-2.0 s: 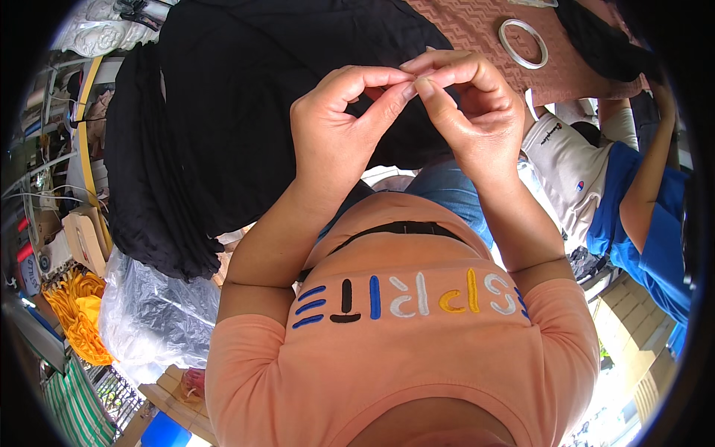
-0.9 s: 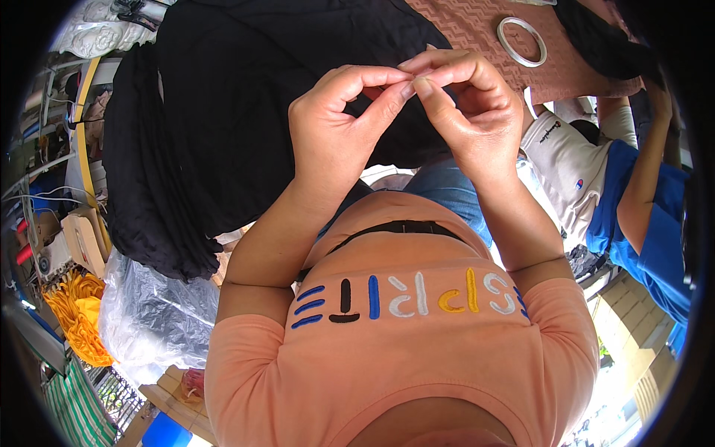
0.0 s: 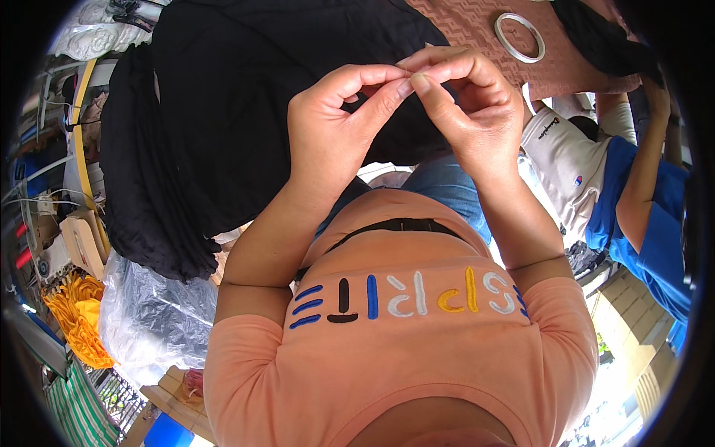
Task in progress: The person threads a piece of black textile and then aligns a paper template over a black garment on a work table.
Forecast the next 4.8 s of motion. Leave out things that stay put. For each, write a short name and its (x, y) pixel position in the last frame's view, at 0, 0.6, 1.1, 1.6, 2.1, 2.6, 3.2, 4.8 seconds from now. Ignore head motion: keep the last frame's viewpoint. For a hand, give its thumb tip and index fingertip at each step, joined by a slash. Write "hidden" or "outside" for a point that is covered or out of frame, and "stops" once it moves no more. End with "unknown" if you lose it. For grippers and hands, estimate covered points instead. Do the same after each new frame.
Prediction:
sewing needle with black thread: (410, 74) (412, 76) (412, 77) (412, 79) (412, 79) (417, 77) (364, 36) (344, 29)
left hand: (406, 89)/(403, 72) (406, 91)/(405, 76) (404, 92)/(405, 77) (403, 93)/(406, 82) (403, 95)/(407, 83) (408, 94)/(411, 78) (360, 56)/(362, 41) (345, 47)/(340, 37)

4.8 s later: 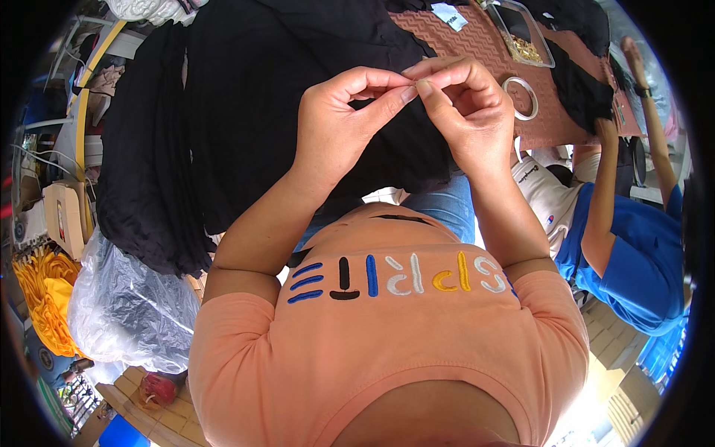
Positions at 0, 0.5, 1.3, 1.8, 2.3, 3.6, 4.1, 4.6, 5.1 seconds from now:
sewing needle with black thread: (414, 83) (413, 84) (412, 86) (416, 83) (417, 84) (416, 94) (422, 95) stops

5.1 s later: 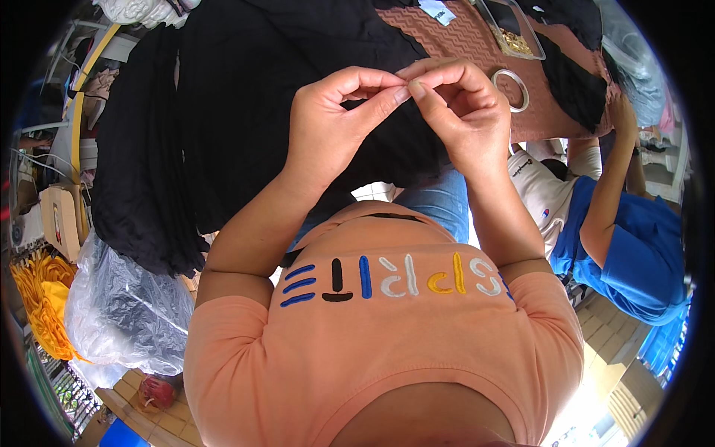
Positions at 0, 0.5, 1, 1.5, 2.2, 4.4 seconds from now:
sewing needle with black thread: (407, 83) (417, 86) (416, 79) (425, 87) stops
left hand: (403, 98)/(400, 85) (406, 91)/(408, 83) (410, 87)/(413, 82) (421, 102)/(420, 87) (426, 101)/(423, 87) (417, 99)/(419, 87)
right hand: (414, 93)/(418, 86) (423, 99)/(415, 97) (420, 97)/(428, 84) (431, 96)/(438, 90) (434, 97)/(444, 92) (429, 100)/(437, 93)

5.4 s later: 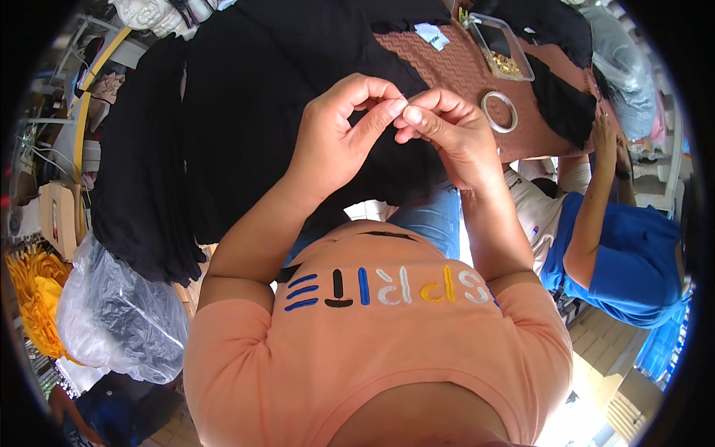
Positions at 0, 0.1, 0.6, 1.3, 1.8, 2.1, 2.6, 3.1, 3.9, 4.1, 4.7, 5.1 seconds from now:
yellow-green thread snips: (463, 16) (463, 16) (463, 16) (463, 16) hidden hidden hidden (448, 62) (439, 94) (441, 97) (478, 39) (464, 60)
sewing needle with black thread: (406, 104) (391, 87) (399, 87) (401, 83) (348, 75) (337, 75) (351, 78) (390, 80) (412, 97) (413, 99) (416, 133) (402, 90)
left hand: (396, 106)/(396, 101) (384, 90)/(385, 86) (388, 95)/(387, 82) (394, 86)/(396, 78) (343, 79)/(345, 79) (338, 82)/(339, 79) (350, 86)/(352, 82) (381, 88)/(381, 82) (405, 111)/(402, 100) (403, 111)/(402, 101) (407, 140)/(403, 134) (391, 95)/(391, 83)
right hand: (410, 114)/(406, 113) (407, 108)/(405, 109) (416, 88)/(419, 86) (401, 102)/(411, 95) (452, 17)/(455, 12) (452, 14)/(453, 13) (455, 24)/(457, 22) (458, 62)/(452, 61) (425, 117)/(425, 103) (423, 119)/(423, 103) (471, 41)/(480, 34) (402, 98)/(396, 115)

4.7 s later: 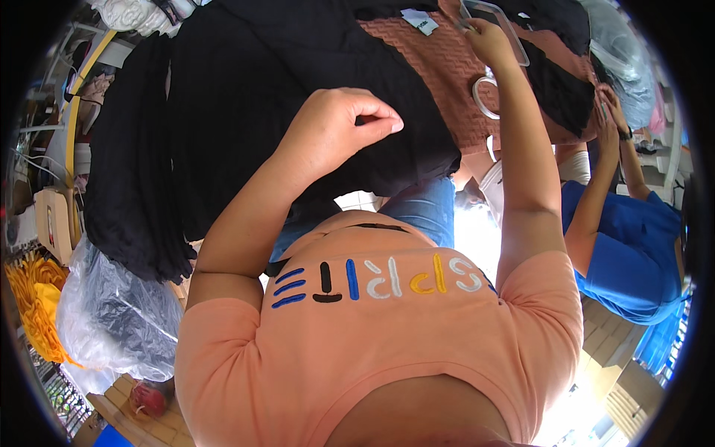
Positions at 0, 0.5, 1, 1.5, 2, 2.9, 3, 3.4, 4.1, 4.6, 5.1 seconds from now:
yellow-green thread snips: (466, 22) (450, 43) stops
sewing needle with black thread: (401, 120) (384, 75) (380, 84) (364, 76) (374, 91) (371, 79) (370, 88) (360, 98) (343, 82) (347, 80) (360, 75)
left hand: (392, 126)/(388, 121) (373, 80)/(373, 68) (370, 95)/(369, 81) (362, 90)/(361, 70) (352, 80)/(349, 67) (351, 86)/(355, 65) (362, 96)/(367, 71) (351, 97)/(356, 95) (333, 83)/(335, 82) (332, 78)/(333, 79) (351, 81)/(346, 76)
right hand: (459, 24)/(468, 17) (384, 83)/(379, 102) (405, 91)/(396, 103) (382, 155)/(380, 154) (410, 115)/(400, 116) (390, 88)/(381, 104) (378, 94)/(371, 114) (361, 111)/(358, 131) (353, 89)/(353, 85) (359, 96)/(361, 90) (367, 92)/(360, 82)

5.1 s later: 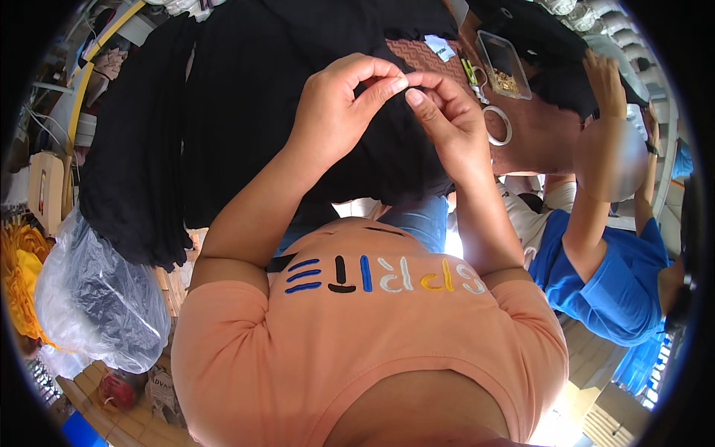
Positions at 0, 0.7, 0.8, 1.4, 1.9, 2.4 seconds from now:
sewing needle with black thread: (406, 80) (428, 88) (428, 91) (432, 91) (437, 102) (437, 103)
left hand: (397, 84)/(392, 79) (413, 93)/(417, 79) (416, 96)/(419, 83) (421, 98)/(422, 87) (433, 114)/(426, 105) (432, 114)/(427, 104)
right hand: (409, 97)/(403, 87) (434, 98)/(438, 96) (435, 102)/(438, 100) (436, 104)/(445, 95) (440, 111)/(450, 107) (440, 113)/(451, 109)

